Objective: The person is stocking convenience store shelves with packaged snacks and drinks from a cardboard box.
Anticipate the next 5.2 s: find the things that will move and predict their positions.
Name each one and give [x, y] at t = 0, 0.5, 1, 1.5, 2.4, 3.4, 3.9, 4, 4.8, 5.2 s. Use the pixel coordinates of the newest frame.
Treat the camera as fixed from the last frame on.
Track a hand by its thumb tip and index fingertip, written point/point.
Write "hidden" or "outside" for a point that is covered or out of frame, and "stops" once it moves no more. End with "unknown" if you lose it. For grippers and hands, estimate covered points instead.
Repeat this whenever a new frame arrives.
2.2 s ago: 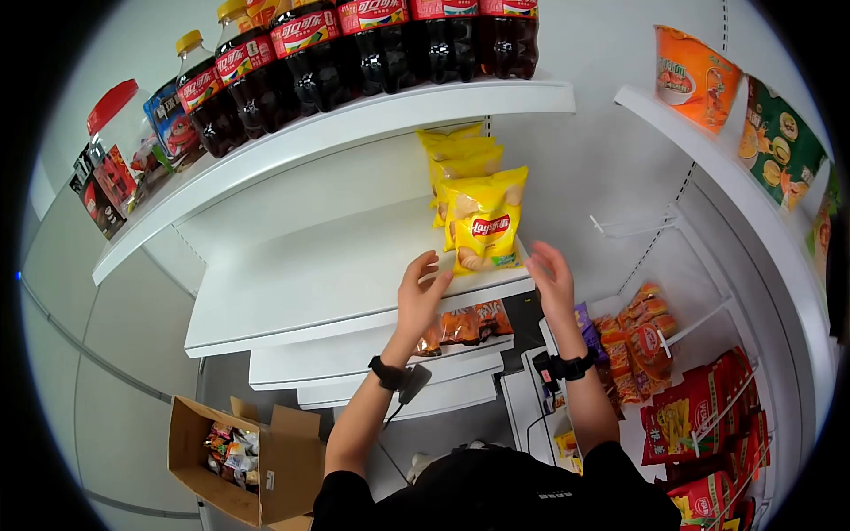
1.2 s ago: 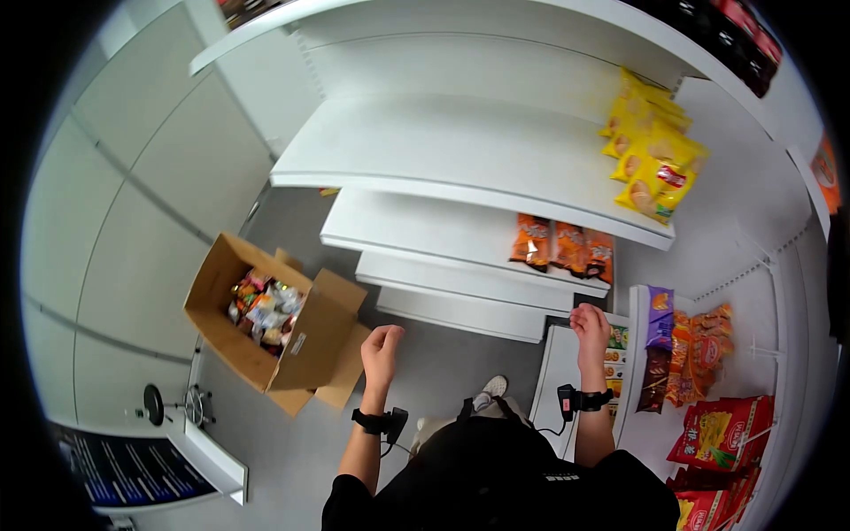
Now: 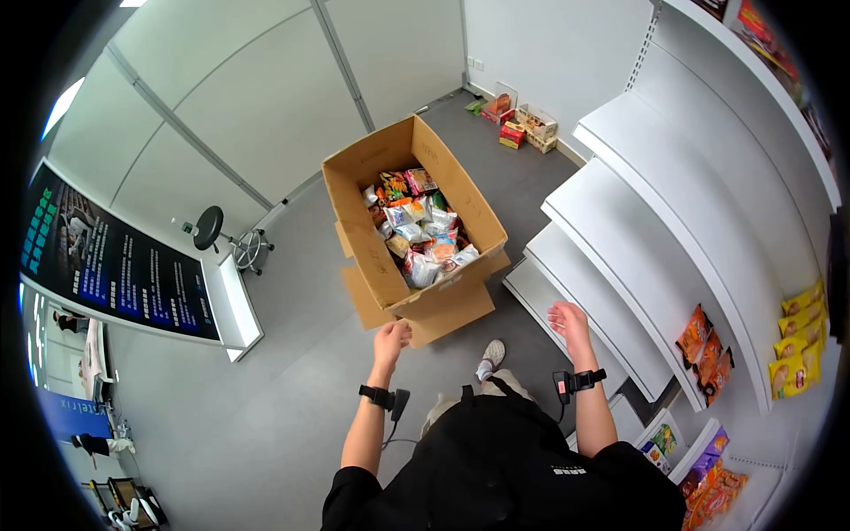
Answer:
small white and blue snack packet: [422, 269] [422, 269] [422, 269] [422, 269] [433, 273] [458, 217] [522, 304] [543, 350] [598, 462] [611, 482]
left hand: [402, 322]/[408, 326] [391, 289]/[398, 294] [399, 271]/[403, 282] [411, 259]/[410, 269] [425, 264]/[426, 266] [438, 219]/[439, 220] [496, 303]/[498, 304] [516, 344]/[518, 344] [580, 449]/[582, 448] [606, 464]/[611, 463]
right hand: [560, 304]/[556, 306] [511, 235]/[508, 239] [494, 212]/[494, 223] [486, 213]/[498, 230] [490, 211]/[500, 232] [534, 280]/[525, 281] [572, 395]/[562, 385] [574, 418]/[562, 406] [594, 477]/[587, 466] [603, 493]/[604, 485]

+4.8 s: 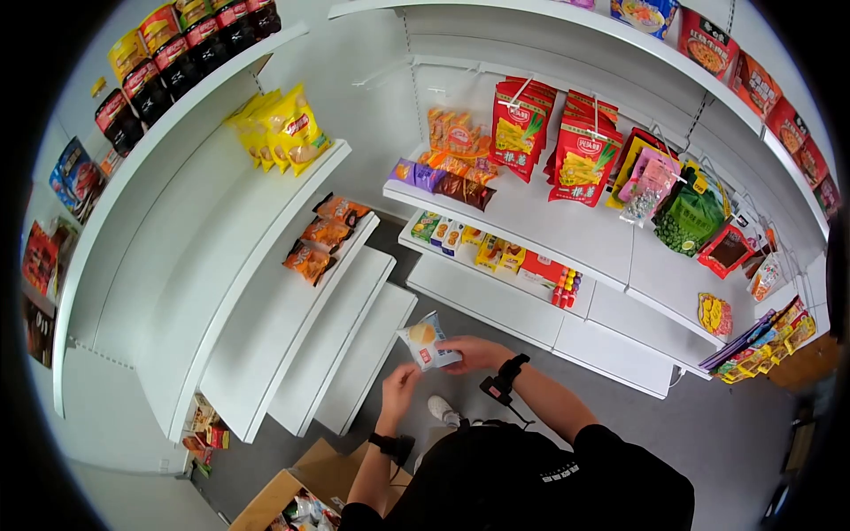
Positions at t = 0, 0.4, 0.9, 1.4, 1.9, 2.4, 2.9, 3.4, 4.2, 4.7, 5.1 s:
small white and blue snack packet: [429, 341] [453, 303] [536, 242] [541, 218] stops
left hand: [417, 373]/[417, 370] [429, 331]/[428, 324] [430, 311]/[429, 306] [448, 296]/[445, 292] [457, 297]/[454, 296] [463, 297]/[460, 295] [449, 307]/[450, 310] [406, 364]/[410, 367] [372, 527]/[377, 525] outside outside
right hand: [440, 345]/[435, 352] [462, 312]/[457, 311] [541, 247]/[537, 249] [548, 214]/[545, 221] [552, 210]/[548, 226] [566, 223]/[558, 239] [565, 247]/[572, 257] [527, 259]/[534, 269] [392, 384]/[393, 392] [339, 439]/[343, 446] [286, 459]/[297, 463]

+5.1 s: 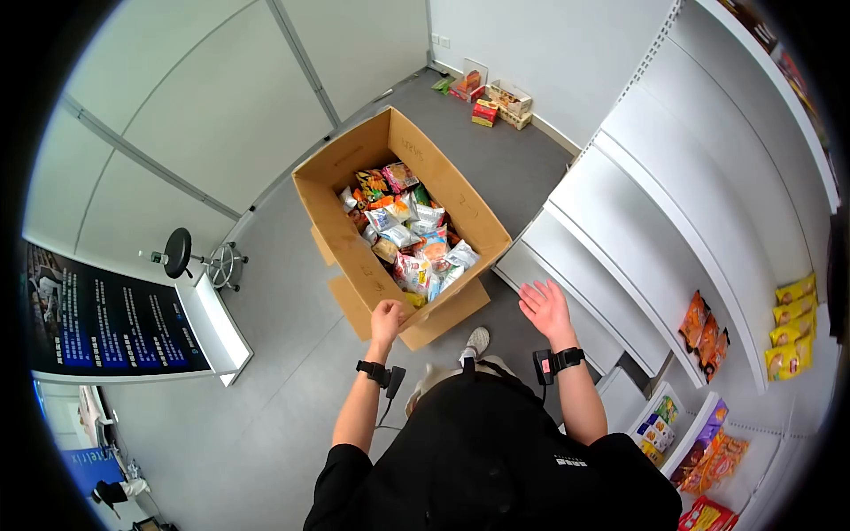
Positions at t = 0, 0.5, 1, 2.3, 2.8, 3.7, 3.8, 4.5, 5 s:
long white bread packet with orange picture: [392, 214] [392, 214] [392, 214] [394, 205] [394, 197] [504, 276] [533, 305] [620, 424] [651, 456]
left hand: [398, 304]/[401, 304] [403, 276]/[405, 277] [383, 236]/[387, 238] [375, 217]/[373, 216] [381, 207]/[379, 207] [462, 268]/[464, 267] [488, 287]/[490, 286] [602, 413]/[605, 392] [652, 437]/[650, 433]
right hand: [551, 280]/[535, 281] [504, 216]/[498, 224] [470, 189]/[474, 199] [454, 194]/[484, 199] [464, 198]/[490, 203] [563, 300]/[552, 294] [585, 325]/[572, 313] [625, 442]/[621, 426] [640, 476]/[639, 460]

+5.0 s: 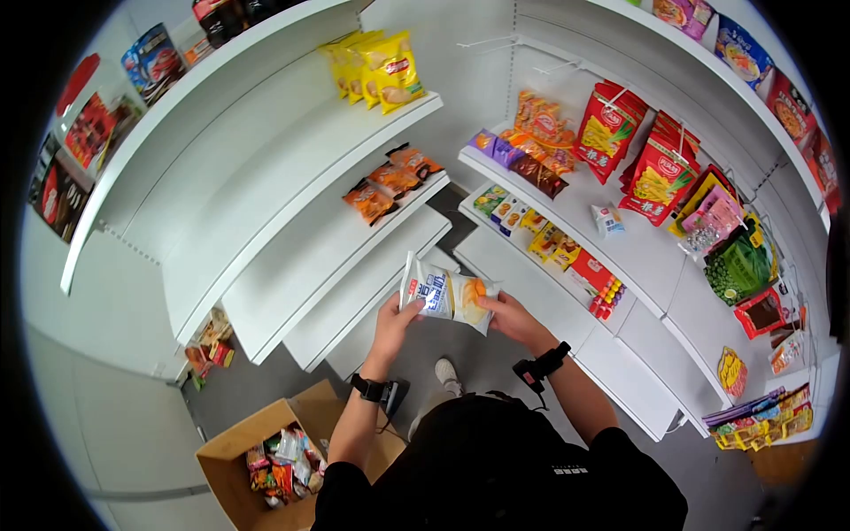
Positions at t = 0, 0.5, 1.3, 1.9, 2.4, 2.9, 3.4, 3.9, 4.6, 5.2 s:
long white bread packet with orange picture: [449, 293] [455, 250] [567, 206] [582, 196] stops
left hand: [419, 301]/[423, 297] [417, 249]/[423, 247] [425, 219]/[429, 219] [441, 198]/[442, 201] unknown
right hand: [482, 297]/[473, 291] [479, 260]/[478, 257] [572, 218]/[566, 221] [585, 200]/[579, 201] [584, 188]/[568, 201] [580, 187]/[572, 194] [576, 185]/[572, 192] [572, 212]/[562, 215] [580, 254]/[568, 257] [572, 262]/[561, 267]

